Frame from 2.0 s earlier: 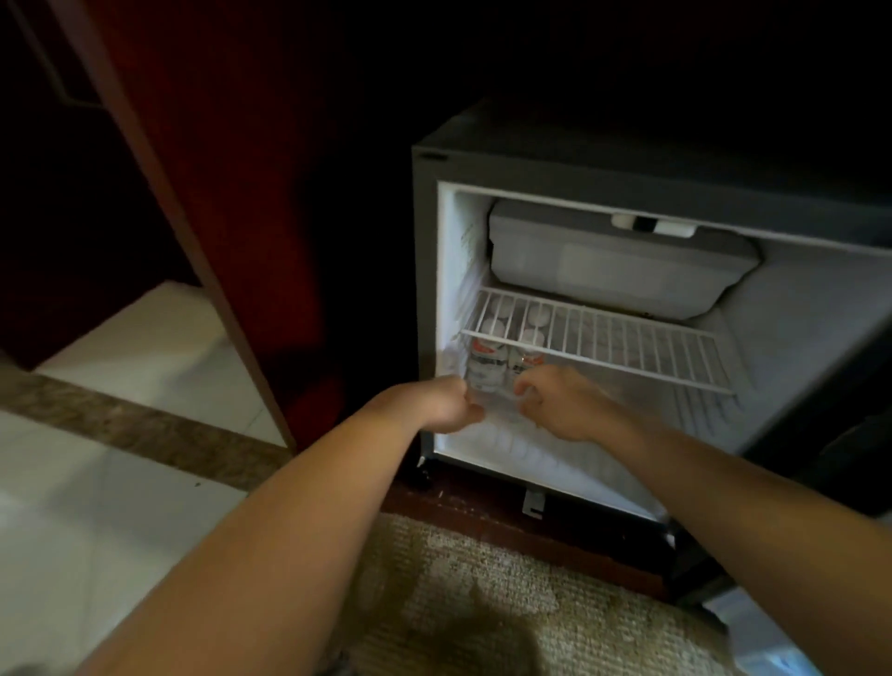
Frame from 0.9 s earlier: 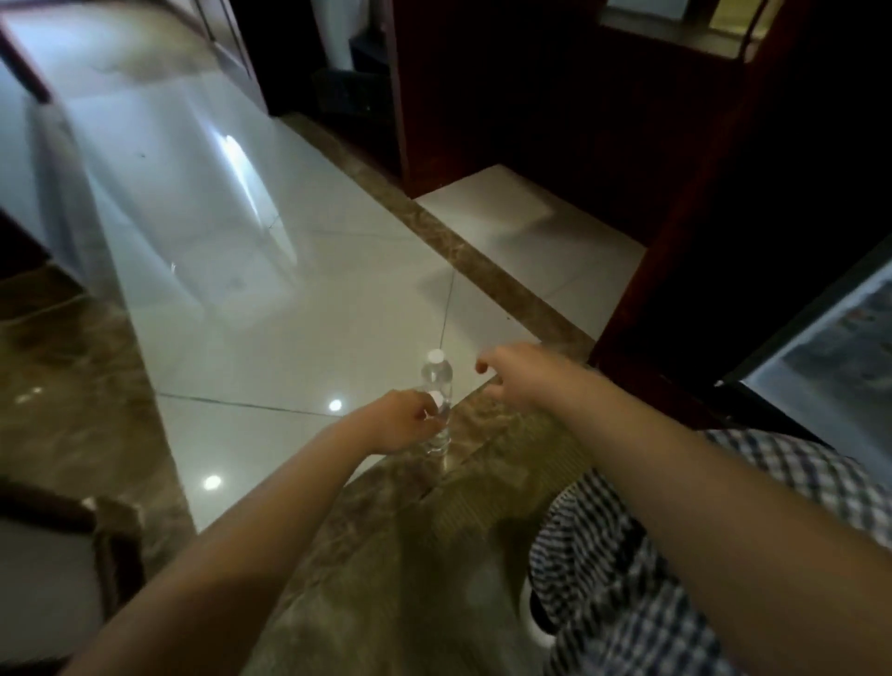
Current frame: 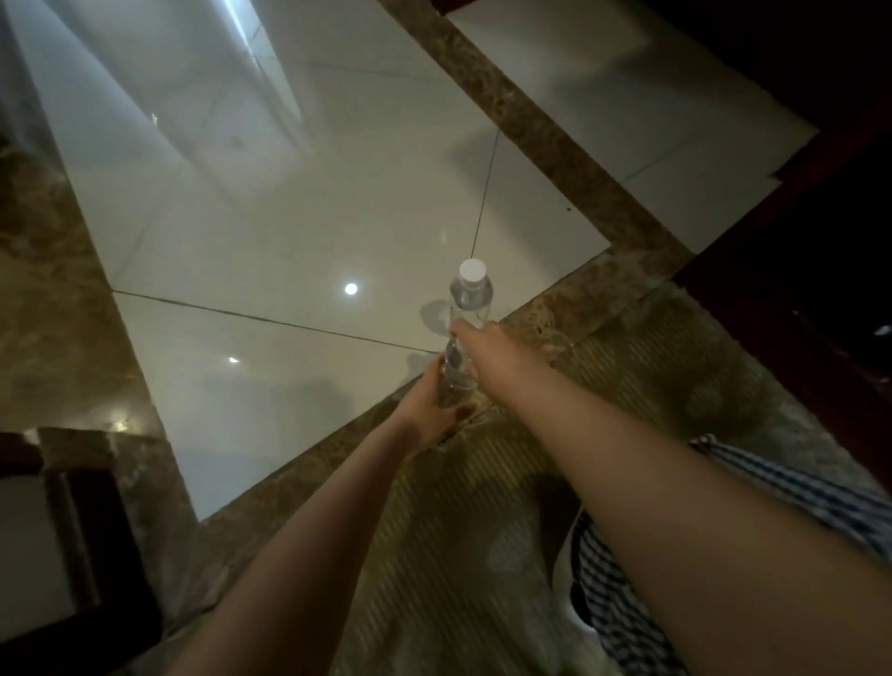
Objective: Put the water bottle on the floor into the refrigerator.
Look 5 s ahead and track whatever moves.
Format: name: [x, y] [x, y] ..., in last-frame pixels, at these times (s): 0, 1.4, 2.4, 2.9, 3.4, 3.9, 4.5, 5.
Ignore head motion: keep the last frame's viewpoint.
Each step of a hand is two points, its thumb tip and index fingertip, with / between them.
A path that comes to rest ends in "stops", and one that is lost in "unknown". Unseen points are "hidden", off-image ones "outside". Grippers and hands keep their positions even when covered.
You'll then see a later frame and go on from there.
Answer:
clear water bottle with white cap: [459, 368] hidden hidden outside outside outside outside outside
left hand: [476, 408]/[457, 349] outside unknown

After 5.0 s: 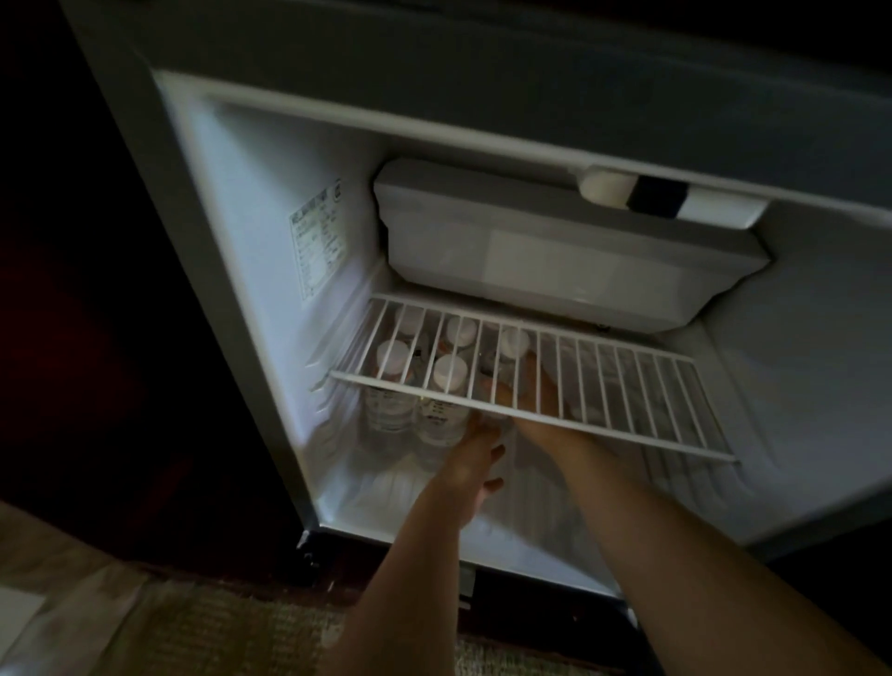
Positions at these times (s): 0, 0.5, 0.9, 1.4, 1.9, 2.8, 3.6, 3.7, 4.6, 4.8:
clear water bottle with white cap: [511, 394] [510, 366] stops
left hand: [499, 420]/[486, 406] [487, 436]/[504, 448] [421, 470]/[424, 476] [90, 619]/[102, 596] unknown

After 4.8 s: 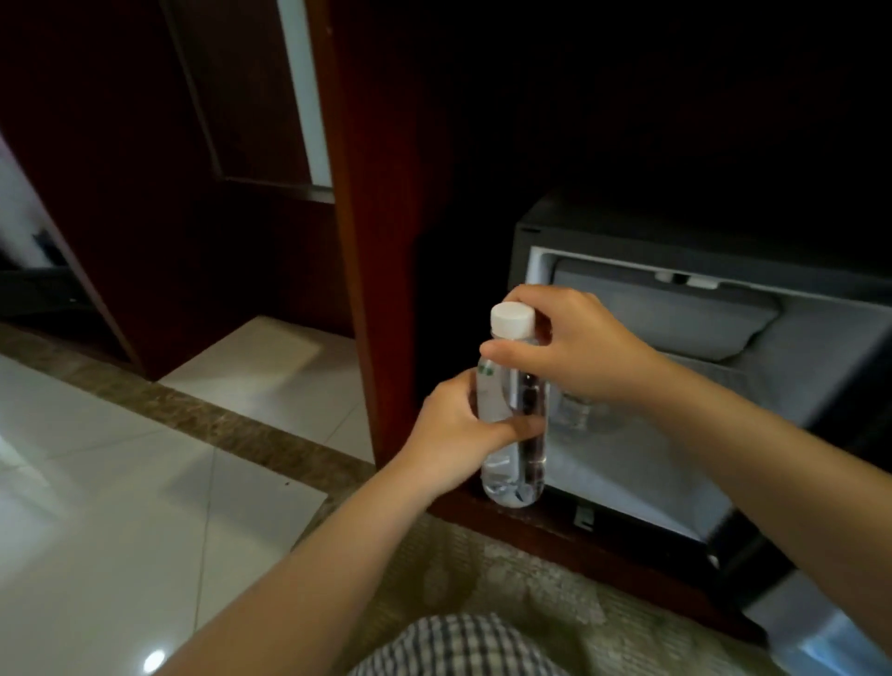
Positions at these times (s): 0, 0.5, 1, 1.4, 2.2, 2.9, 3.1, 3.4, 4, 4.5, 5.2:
clear water bottle with white cap: [511, 406] [691, 421] [696, 445] [688, 451] [645, 453] [622, 413] [620, 407] stops
left hand: [550, 418]/[532, 373] [729, 439]/[702, 400] [721, 450]/[678, 416] [691, 455]/[668, 427] [646, 460]/[627, 448] [601, 428]/[617, 426] [600, 422]/[610, 419] [599, 422]/[611, 426] [649, 437]/[633, 448] outside unknown
right hand: [486, 344]/[506, 336] [683, 353]/[694, 353] [696, 392]/[712, 391] [683, 411]/[697, 407] [638, 431]/[647, 422] [615, 391]/[624, 387] [614, 390]/[622, 385] [612, 397]/[635, 383] [700, 416]/[699, 432] outside unknown

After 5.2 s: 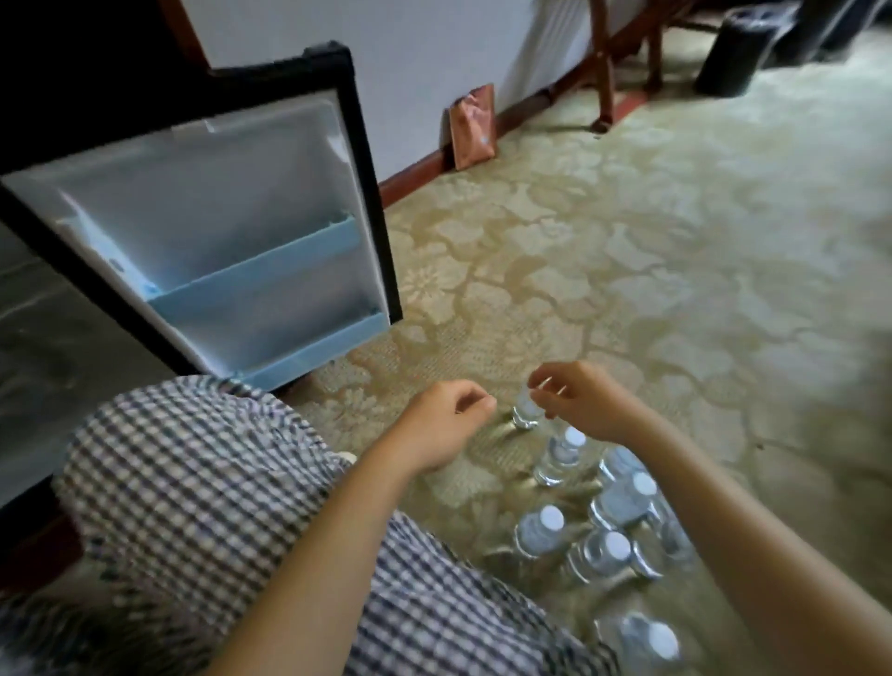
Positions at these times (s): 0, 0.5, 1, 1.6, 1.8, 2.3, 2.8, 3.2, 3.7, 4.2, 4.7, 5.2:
clear water bottle with white cap: [537, 534] [548, 531] [548, 522] [518, 398] [416, 332] outside outside outside [27, 388] [39, 382] [54, 341] [44, 335]
left hand: [496, 403]/[499, 412] [534, 529]/[514, 508] [531, 527]/[513, 490] [552, 438]/[522, 392] [483, 362]/[449, 319] [107, 262]/[68, 220] [10, 342]/outside [30, 361]/[6, 351] [54, 395]/[40, 392] [57, 409]/[59, 393] [93, 370]/[83, 357] unknown
right hand: [536, 398]/[532, 396] [547, 532]/[551, 512] [541, 499]/[548, 477] [498, 360]/[512, 347] [398, 289]/[421, 275] outside outside outside [0, 379]/[8, 355] [26, 387]/[38, 359] [39, 344]/[64, 314] unknown

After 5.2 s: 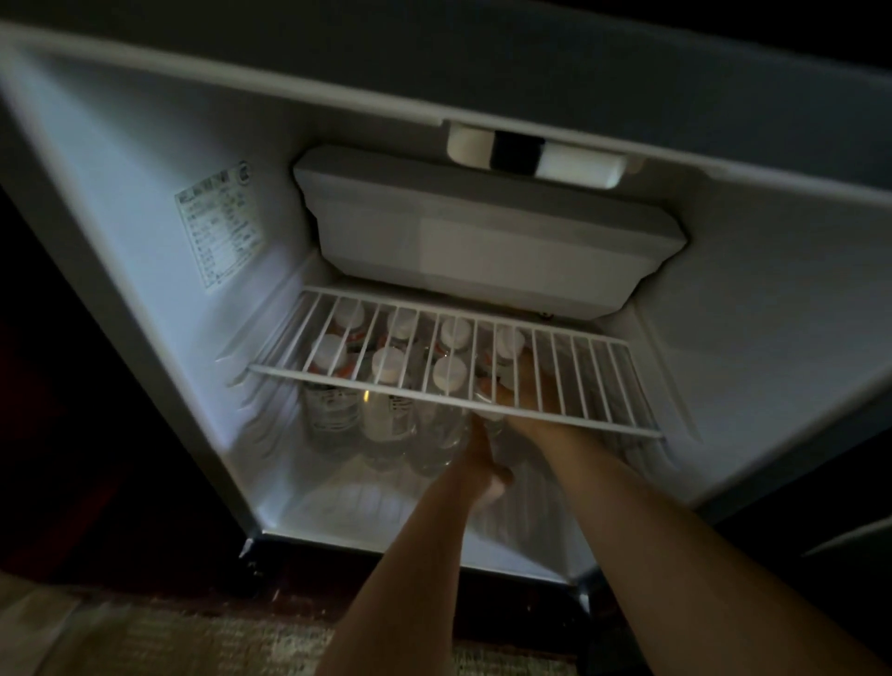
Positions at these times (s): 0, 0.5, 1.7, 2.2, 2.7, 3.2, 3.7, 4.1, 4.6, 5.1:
clear water bottle with white cap: [505, 391] [497, 368] stops

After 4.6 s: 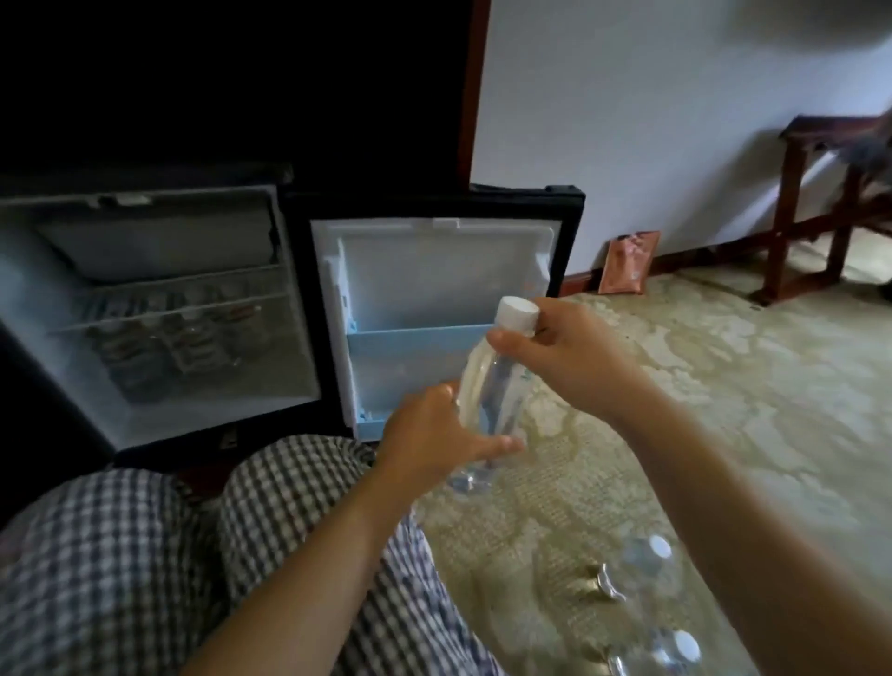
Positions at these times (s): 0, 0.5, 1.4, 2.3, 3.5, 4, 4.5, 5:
clear water bottle with white cap: [491, 394] [269, 295] [210, 350] [230, 337] [220, 322] [220, 322] [220, 322] hidden
left hand: [521, 435]/[472, 419] [318, 338]/[275, 338] [234, 371]/[225, 364] [241, 366]/[244, 360] [221, 365]/[223, 376] [203, 343]/[202, 350] [288, 334]/[282, 344] [569, 540]/[549, 520]
right hand: [478, 322]/[491, 328] [223, 231]/[268, 232] [183, 327]/[201, 321] [223, 321]/[240, 318] [217, 324]/[234, 321] [216, 312]/[214, 322] [300, 315]/[294, 328] [577, 498]/[564, 498]

